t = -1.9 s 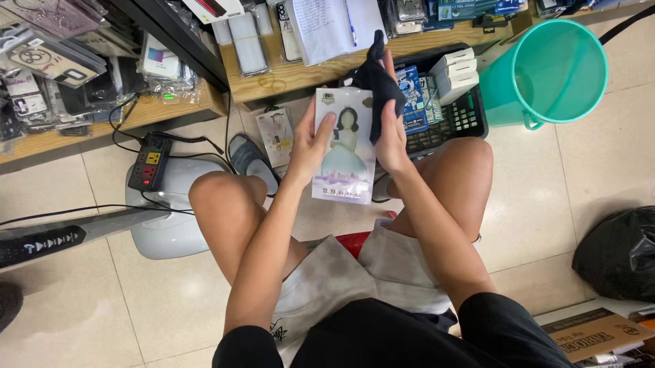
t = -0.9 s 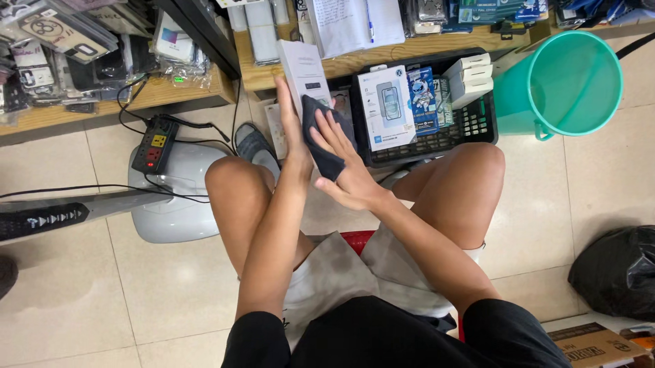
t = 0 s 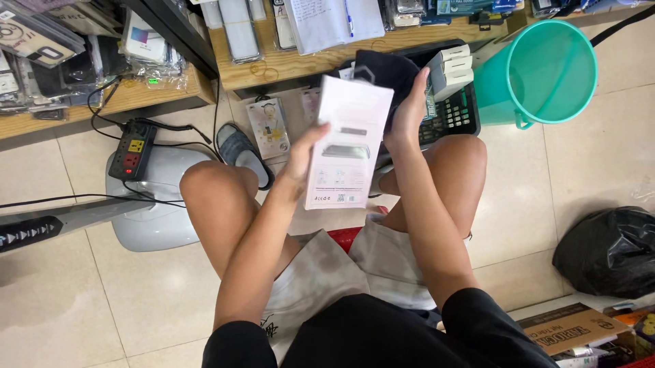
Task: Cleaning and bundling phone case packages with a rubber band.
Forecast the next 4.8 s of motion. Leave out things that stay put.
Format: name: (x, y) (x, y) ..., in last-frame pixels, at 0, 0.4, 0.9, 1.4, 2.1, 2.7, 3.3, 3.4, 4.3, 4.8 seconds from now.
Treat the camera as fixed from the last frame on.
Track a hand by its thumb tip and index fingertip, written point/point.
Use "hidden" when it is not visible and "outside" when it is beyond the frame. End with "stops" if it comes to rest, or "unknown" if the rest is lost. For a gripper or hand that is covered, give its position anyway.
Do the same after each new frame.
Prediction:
black cloth: (387, 74) (358, 116) (374, 84) (374, 93) (352, 127) (363, 130) (357, 91) (349, 109) (326, 188) (324, 159)
package with woman in green dress: (346, 143) (286, 84) (340, 130) (344, 116) (327, 109) (331, 95) (289, 85) (281, 83) (287, 100) (276, 120)
left hand: (328, 127)/(356, 116) (252, 52)/(239, 61) (349, 120)/(333, 103) (347, 117)/(340, 110) (323, 109)/(325, 110) (327, 107)/(322, 102) (270, 78)/(249, 71) (258, 79)/(238, 73) (228, 79)/(240, 63) (246, 75)/(237, 69)
right hand: (427, 72)/(410, 68) (347, 89)/(350, 88) (382, 84)/(388, 57) (390, 93)/(375, 64) (371, 115)/(354, 91) (401, 97)/(361, 97) (374, 96)/(361, 79) (356, 108)/(352, 98) (316, 144)/(291, 163) (312, 152)/(313, 155)

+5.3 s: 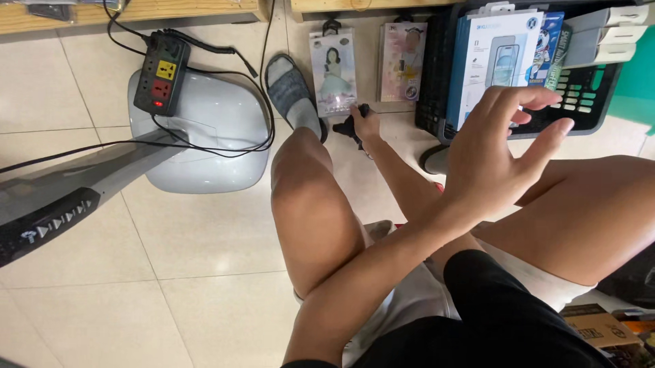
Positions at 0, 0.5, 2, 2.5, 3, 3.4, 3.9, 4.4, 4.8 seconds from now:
black cloth: (350, 126) (378, 117) (578, 124) (504, 162) (516, 166) (601, 78) (539, 148) (639, 104) (557, 137)
pink package with girl picture: (402, 62) (398, 60) (493, 147) (565, 151) (539, 190) (625, 286) (531, 158) (584, 258) (563, 162)
left hand: (562, 126)/(553, 101) (554, 135)/(546, 107) (362, 88)/(422, 20) (430, 60)/(511, 49) (445, 98)/(498, 84) (525, 178)/(526, 160) (457, 71)/(415, 45) (507, 156)/(508, 95) (493, 86)/(451, 27)
right hand: (352, 105)/(355, 118) (394, 91)/(398, 89) outside/(638, 66) (468, 206)/(489, 144) (512, 212)/(520, 138) outside/(625, 25) (532, 173)/(536, 108) outside/(645, 62) (615, 143)/(536, 96)

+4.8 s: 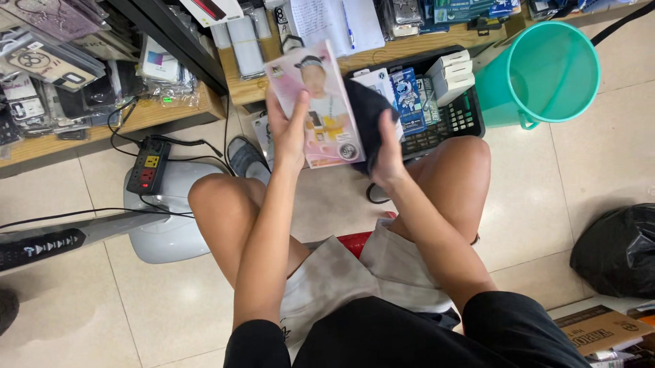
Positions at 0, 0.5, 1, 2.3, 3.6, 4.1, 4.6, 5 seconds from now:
black cloth: (368, 118) (319, 141) (365, 82) (365, 95) (375, 107) (389, 101) (320, 157) (309, 182)
pink package with girl picture: (315, 107) (299, 113) (350, 141) (339, 114) (340, 125) (307, 112) (289, 84) (287, 82)
left hand: (308, 95)/(283, 75) (281, 98)/(289, 80) (359, 150)/(355, 115) (334, 121)/(334, 113) (338, 136)/(333, 122) (302, 99)/(295, 87) (275, 90)/(259, 79) (269, 85)/(259, 76)
right hand: (385, 107)/(353, 101) (313, 161)/(306, 125) (367, 96)/(374, 58) (371, 98)/(357, 75) (368, 101)/(357, 85) (408, 87)/(406, 73) (328, 137)/(326, 125) (320, 151)/(317, 146)

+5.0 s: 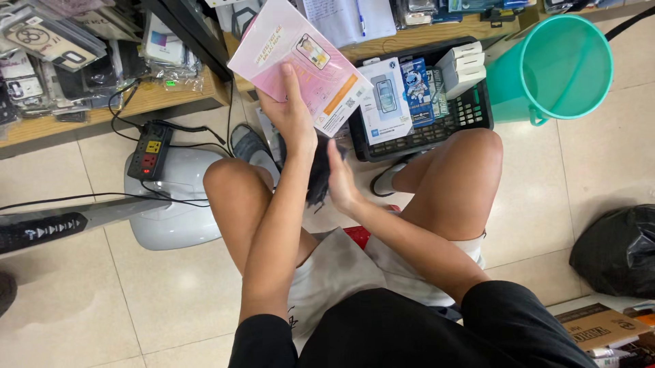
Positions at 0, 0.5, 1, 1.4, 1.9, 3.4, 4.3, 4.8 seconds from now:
black cloth: (319, 172) (336, 177) (335, 190) (303, 172) (325, 155) (368, 114) (370, 88) (395, 112)
pink package with girl picture: (300, 67) (277, 98) (288, 131) (276, 129) stops
package with woman in green dress: (328, 109) (328, 109) (328, 109) (328, 109) (320, 109) (267, 90) (360, 140) (331, 107)
left hand: (284, 69)/(273, 60) (274, 75)/(267, 49) (304, 88)/(306, 81) (370, 104)/(371, 100) (372, 114)/(371, 106) (217, 94)/(259, 49) (368, 130)/(387, 128) (296, 92)/(329, 72)
right hand: (333, 140)/(328, 135) (326, 139)/(321, 152) (320, 149)/(332, 153) (290, 149)/(303, 158) (334, 132)/(327, 143) (379, 107)/(374, 82) (376, 113)/(373, 62) (436, 79)/(388, 78)

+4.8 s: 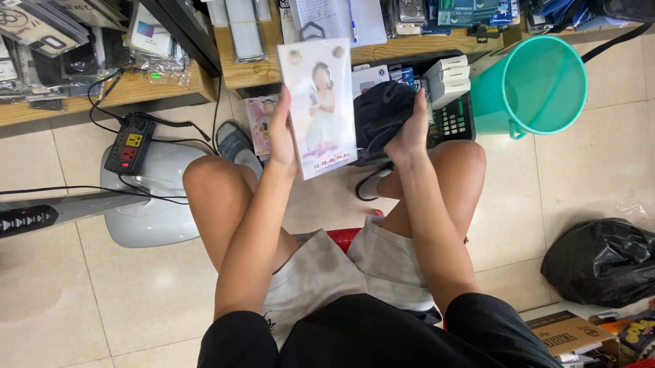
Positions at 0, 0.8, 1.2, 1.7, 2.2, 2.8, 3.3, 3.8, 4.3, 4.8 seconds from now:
black cloth: (383, 118) (394, 90) (414, 88) (362, 131) (337, 128) (383, 82) (363, 117) (394, 90) (367, 112) (365, 113)
package with woman in green dress: (319, 107) (350, 132) (364, 139) (317, 93) (329, 118) (347, 147) (308, 88) (356, 121) (347, 92) (339, 93)
left hand: (285, 90)/(320, 73) (339, 115)/(329, 95) (362, 122)/(357, 98) (296, 84)/(261, 72) (307, 113)/(342, 97) (352, 148)/(366, 129) (307, 81)/(281, 61) (351, 133)/(355, 111) (331, 109)/(347, 82) (323, 115)/(340, 90)
right hand: (423, 88)/(377, 83) (401, 70)/(397, 66) (448, 80)/(411, 66) (344, 128)/(358, 104) (330, 158)/(328, 109) (408, 77)/(388, 59) (369, 108)/(375, 114) (423, 68)/(430, 90) (392, 69)/(393, 85) (392, 101)/(359, 104)

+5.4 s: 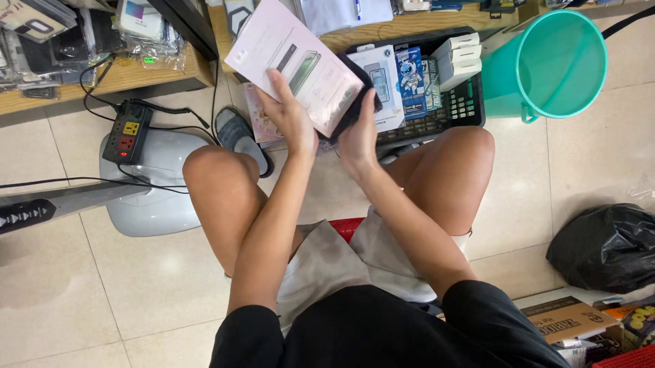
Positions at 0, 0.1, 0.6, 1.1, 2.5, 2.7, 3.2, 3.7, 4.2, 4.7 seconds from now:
black cloth: (358, 94) (346, 112) (327, 143) (336, 161) (314, 168) (320, 160) (314, 143) (320, 135) (318, 121) (343, 145)
package with woman in green dress: (294, 70) (287, 68) (295, 61) (324, 86) (265, 116) stops
package with woman in green dress: hidden hidden hidden hidden (309, 115) (309, 111) (295, 92) (300, 90) (286, 68) (254, 56)
left hand: (271, 76)/(264, 61) (265, 80)/(250, 64) (226, 60)/(228, 45) (265, 62)/(266, 47) (384, 107)/(377, 89) (386, 109)/(379, 93) (381, 113)/(374, 95) (379, 103)/(376, 89) (243, 51)/(226, 46) (222, 52)/(258, 22)
right hand: (373, 91)/(347, 78) (354, 103)/(336, 92) (348, 113)/(320, 122) (334, 119)/(329, 131) (323, 148)/(315, 153) (332, 141)/(319, 145) (316, 121)/(310, 133) (317, 110)/(330, 118) (311, 83)/(320, 90) (335, 98)/(332, 110)

